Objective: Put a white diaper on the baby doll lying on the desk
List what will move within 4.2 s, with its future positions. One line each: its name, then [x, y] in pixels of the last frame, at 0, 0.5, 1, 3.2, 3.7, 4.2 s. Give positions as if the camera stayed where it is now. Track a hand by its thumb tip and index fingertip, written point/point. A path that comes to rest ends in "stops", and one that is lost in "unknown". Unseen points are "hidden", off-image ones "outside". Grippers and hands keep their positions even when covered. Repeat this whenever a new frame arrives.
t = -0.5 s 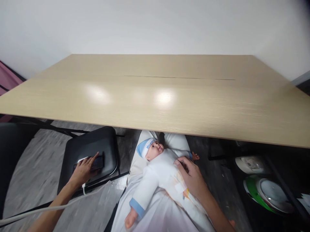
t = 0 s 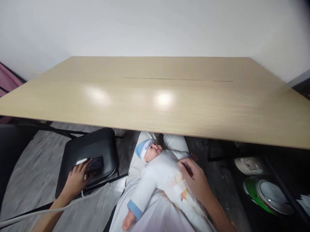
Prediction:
white diaper with orange print: [183, 194] [187, 191] [201, 192] hidden [186, 170] [188, 171]
left hand: [93, 171]/[91, 161] [176, 231]/[178, 221] [194, 191]/[193, 184] [190, 209]/[192, 184] [194, 188]/[190, 187] [175, 163]/[180, 160]
right hand: [180, 164]/[179, 168] [192, 172]/[188, 170] [195, 164]/[194, 168] unknown

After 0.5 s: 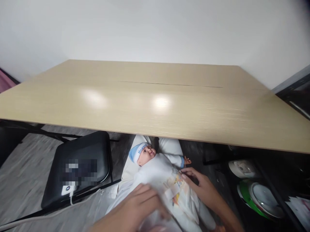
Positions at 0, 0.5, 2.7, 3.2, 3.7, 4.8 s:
baby doll in white clothes: [161, 180] [161, 180] [154, 180] [155, 184] [153, 181] [136, 188]
white diaper with orange print: [178, 195] [191, 196] hidden [179, 174] [180, 175] hidden
left hand: outside/[167, 227] [186, 196]/[185, 188] [181, 214]/[183, 188] [186, 192]/[182, 192] [168, 168]/[172, 164] [137, 194]/[133, 160]
right hand: [185, 176]/[181, 174] [189, 167]/[187, 172] unknown

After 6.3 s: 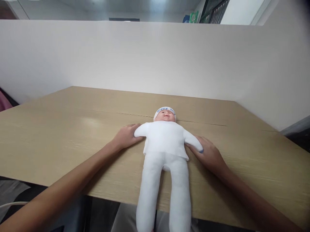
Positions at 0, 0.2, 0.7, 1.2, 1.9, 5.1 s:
baby doll in white clothes: [165, 147] [164, 134] [162, 120] stops
left hand: [144, 137]/[143, 129] [145, 127]/[144, 121] [146, 116]/[144, 111] [139, 120]/[137, 113] [127, 115]/[126, 118] unknown
right hand: [189, 144]/[189, 140] [185, 133]/[185, 129] [178, 120]/[179, 117] [183, 125]/[184, 119] [198, 127]/[193, 123] [152, 224]/[149, 196]

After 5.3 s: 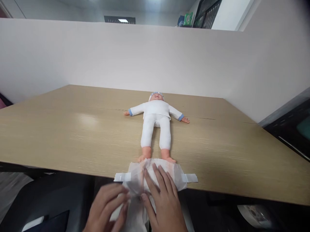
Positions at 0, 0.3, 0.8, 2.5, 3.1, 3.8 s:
baby doll in white clothes: [156, 115] [156, 115] [157, 115] [152, 105] [156, 113] [154, 115]
white diaper with orange print: [151, 187] [150, 187] [152, 184] [154, 141] stops
left hand: [120, 190]/[129, 186] [138, 148]/[162, 142] [162, 153]/[169, 153] [166, 124]/[171, 115] [139, 142]/[144, 137] [127, 145]/[144, 142]
right hand: [145, 195]/[144, 173] [146, 195]/[144, 172] [145, 191]/[144, 170] [164, 127]/[168, 119] [177, 142]/[167, 138] [179, 139]/[168, 142]

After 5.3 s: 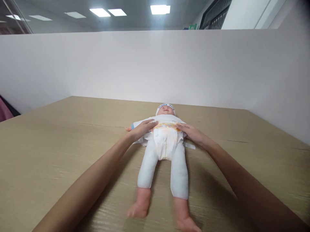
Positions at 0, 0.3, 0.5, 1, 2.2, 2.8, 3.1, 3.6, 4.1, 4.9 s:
white diaper with orange print: [165, 140] [165, 142] [165, 145] [165, 146] [164, 148] stops
left hand: [160, 122]/[159, 126] [158, 123]/[160, 129] [156, 124]/[160, 130] [156, 122]/[154, 126] [188, 150]/[182, 135] [189, 148]/[184, 129] [189, 148]/[185, 129] [188, 147]/[184, 131] [186, 146]/[184, 131] [185, 147]/[185, 130]
right hand: [175, 124]/[171, 129] [176, 125]/[172, 130] [178, 129]/[175, 134] [191, 150]/[195, 149] [185, 136]/[191, 144] [177, 133]/[182, 140] [179, 131]/[184, 139] unknown

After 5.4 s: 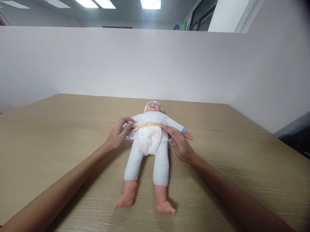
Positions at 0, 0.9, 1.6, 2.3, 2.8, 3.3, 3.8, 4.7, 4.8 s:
left hand: [132, 124]/[134, 123] [125, 128]/[122, 137] [124, 127]/[121, 136] [143, 120]/[138, 129] [146, 133]/[143, 125] [144, 133]/[141, 125] [142, 168]/[139, 165] [143, 151]/[141, 153] [142, 151]/[140, 153]
right hand: [169, 141]/[163, 127] [133, 128]/[131, 124] [132, 132]/[132, 137] [141, 129]/[145, 122] [145, 123]/[148, 128] [151, 123]/[146, 122] [162, 167]/[160, 169] [149, 159]/[151, 153] [150, 157]/[153, 152]

